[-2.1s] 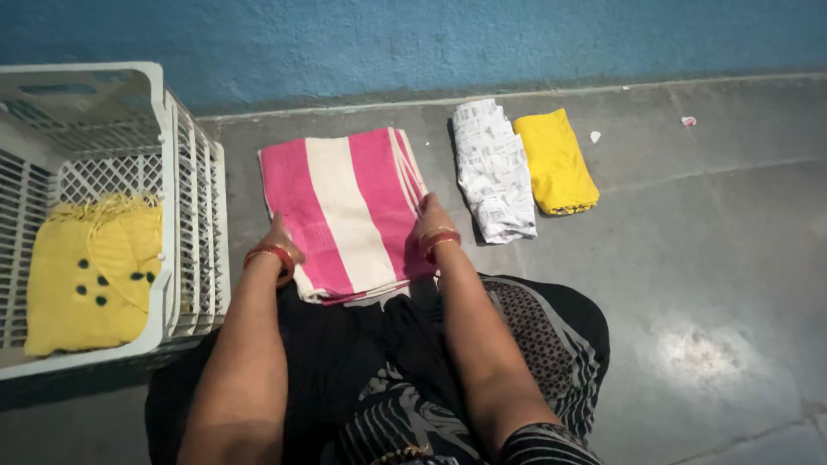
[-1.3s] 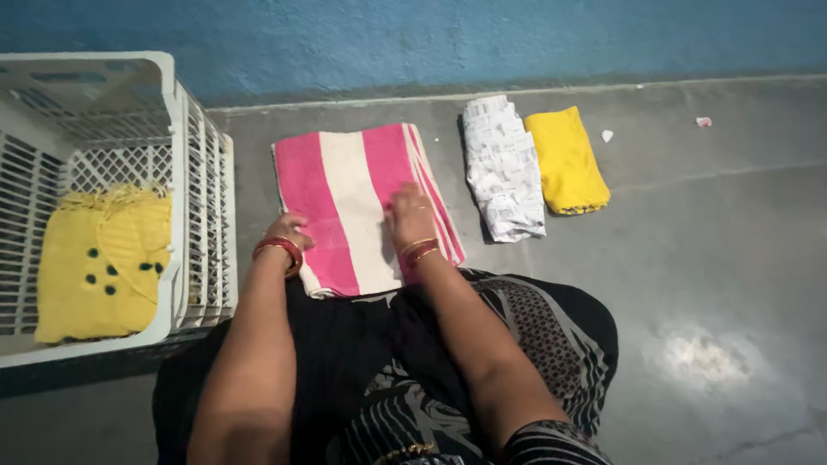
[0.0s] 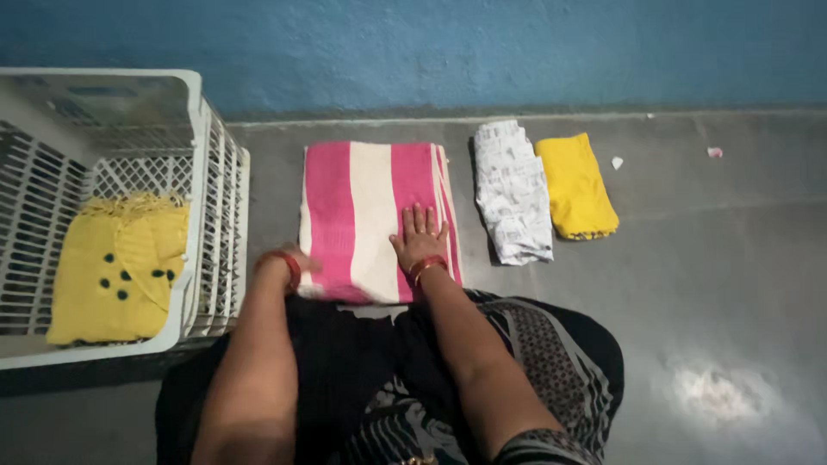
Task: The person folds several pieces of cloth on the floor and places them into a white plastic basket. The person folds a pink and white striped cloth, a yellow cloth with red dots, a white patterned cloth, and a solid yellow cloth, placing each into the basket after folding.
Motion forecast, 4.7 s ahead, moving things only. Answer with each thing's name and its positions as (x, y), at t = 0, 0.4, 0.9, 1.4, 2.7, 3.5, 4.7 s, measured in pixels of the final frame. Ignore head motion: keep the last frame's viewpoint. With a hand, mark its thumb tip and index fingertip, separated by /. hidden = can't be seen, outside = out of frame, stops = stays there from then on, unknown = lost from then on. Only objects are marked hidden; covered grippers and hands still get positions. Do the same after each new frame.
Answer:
left hand: (324, 267)/(302, 258) (305, 216)/(286, 219) (303, 164)/(285, 127) (352, 159)/(352, 142) (373, 211)/(360, 178) (360, 209)/(334, 172) (323, 257)/(305, 241)
right hand: (392, 235)/(406, 205) (388, 236)/(403, 206) (391, 239)/(407, 209) (392, 239)/(409, 212) (410, 181)/(417, 163) (376, 193)/(392, 163) (375, 259)/(391, 223)

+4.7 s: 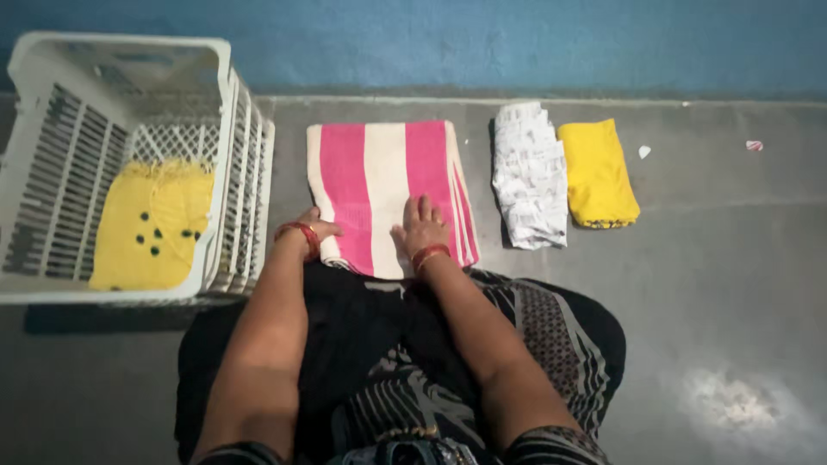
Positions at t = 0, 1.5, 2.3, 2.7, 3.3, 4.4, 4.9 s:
pink and white striped cloth: (389, 198) (430, 183) (436, 189) (450, 177) (455, 174) (460, 176) (454, 190)
left hand: (343, 228)/(327, 213) (425, 268)/(423, 250) (412, 269)/(407, 245) (410, 271)/(406, 248) (410, 272)/(405, 250) (404, 274)/(399, 253) (403, 278)/(399, 258)
right hand: (393, 234)/(411, 200) (460, 199)/(455, 195) (446, 199)/(456, 189) (411, 216)/(416, 180) (436, 194)/(464, 171) (414, 241)/(422, 197) (390, 276)/(388, 255)

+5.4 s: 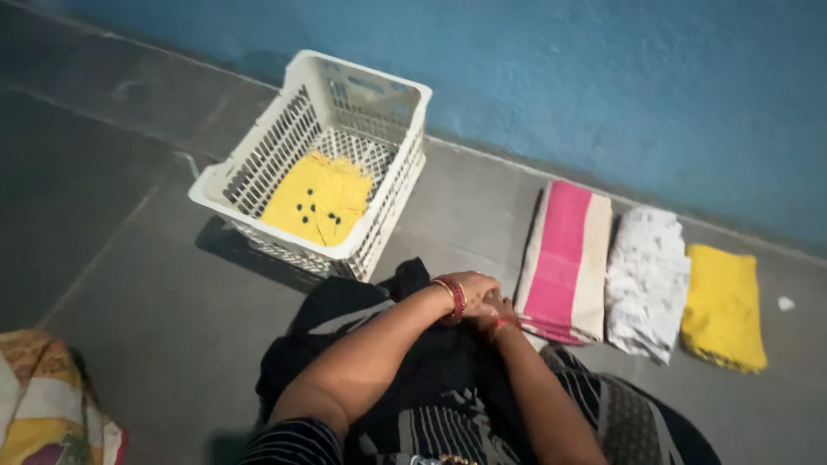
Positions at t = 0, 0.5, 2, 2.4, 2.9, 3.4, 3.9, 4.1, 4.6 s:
yellow dotted cloth with fringe: (319, 200) (323, 217) (315, 202) (336, 160) (491, 249) (486, 274) (490, 272) (479, 267) (466, 258)
left hand: (494, 314)/(498, 293) (338, 193)/(322, 190) (294, 194)/(285, 198) (333, 116)/(312, 85) (472, 194)/(458, 155) (464, 249)/(447, 226) (478, 270)/(492, 255) (443, 230)/(430, 228) (454, 280)/(466, 253)
right hand: (472, 314)/(470, 299) (472, 310)/(464, 289) (458, 315)/(463, 286) (453, 306)/(458, 284) (466, 283)/(512, 234) (529, 267)/(537, 265) (527, 272)/(544, 265) (529, 274)/(546, 267) (524, 266)/(531, 253)

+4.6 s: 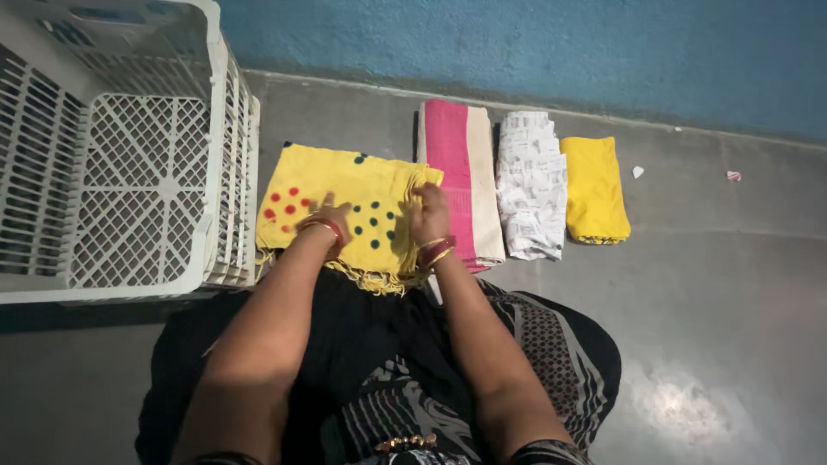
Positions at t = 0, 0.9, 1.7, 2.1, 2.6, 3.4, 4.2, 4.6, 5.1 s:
yellow dotted cloth with fringe: (350, 211) (356, 208) (348, 207) (372, 204) (373, 214) (361, 194) stops
left hand: (344, 238)/(349, 203) (301, 199)/(275, 177) (300, 170)/(297, 167) (383, 196)/(377, 166) (346, 196)/(338, 184) (354, 216)/(339, 173) (371, 209)/(361, 183) (374, 263)/(370, 228) (376, 271)/(370, 243)
right hand: (413, 202)/(418, 186) (401, 211)/(399, 188) (376, 228)/(379, 209) (392, 201)/(389, 200) (397, 229)/(392, 224) (385, 232)/(392, 202) (391, 241)/(399, 224) (394, 189)/(399, 177) (387, 159)/(391, 148)

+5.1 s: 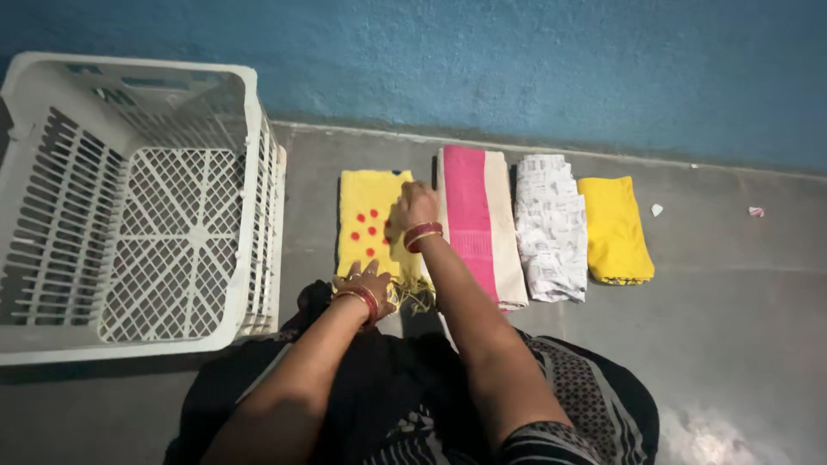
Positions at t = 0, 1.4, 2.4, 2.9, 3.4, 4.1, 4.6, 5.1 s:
yellow dotted cloth with fringe: (379, 232) (385, 230) (368, 248) stops
left hand: (393, 308)/(386, 279) (379, 278)/(377, 266) (205, 316)/(204, 298) (202, 313)/(200, 288) (211, 306)/(204, 284) (209, 307)/(196, 277) (350, 265)/(334, 227) (346, 259)/(316, 240)
right hand: (401, 196)/(405, 185) (416, 356)/(411, 341) (403, 348)/(400, 344) (400, 343)/(398, 339) (399, 346)/(396, 343) (391, 365)/(384, 352) (389, 360)/(386, 357) (391, 272)/(398, 265)

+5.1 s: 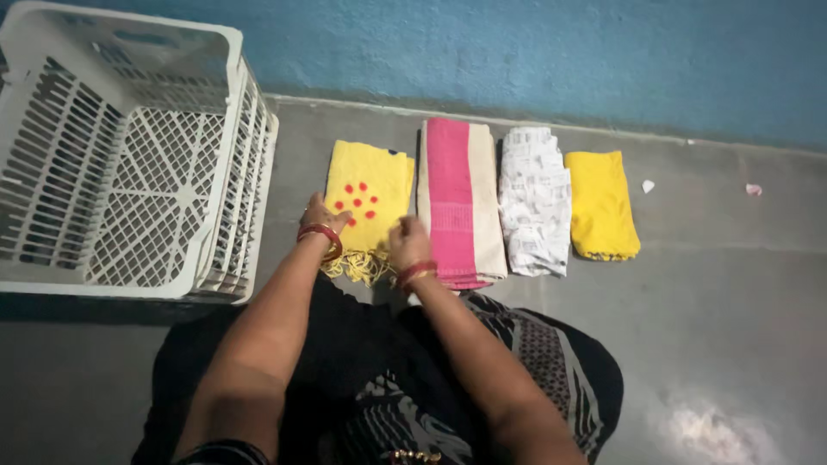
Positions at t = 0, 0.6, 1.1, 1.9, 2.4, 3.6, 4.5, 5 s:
pink and white striped cloth: (460, 203) (460, 203) (460, 203) (460, 203) (460, 203) (460, 203) (466, 204) (411, 222)
yellow dotted cloth with fringe: (367, 204) (370, 209) (371, 211) (355, 197) (302, 116) (144, 232) stops
left hand: (349, 218)/(322, 200) (361, 221)/(346, 220) (357, 221)/(353, 226) (363, 213)/(355, 207) (282, 162)/(251, 127) (275, 198)/(257, 167) (407, 254)/(397, 241) (391, 235)/(377, 226)
right hand: (391, 229)/(399, 224) (385, 232)/(402, 228) (387, 217)/(398, 222) (357, 248)/(350, 236) (392, 231)/(392, 233) (376, 246)/(375, 241) (439, 230)/(447, 202) (424, 212)/(431, 202)

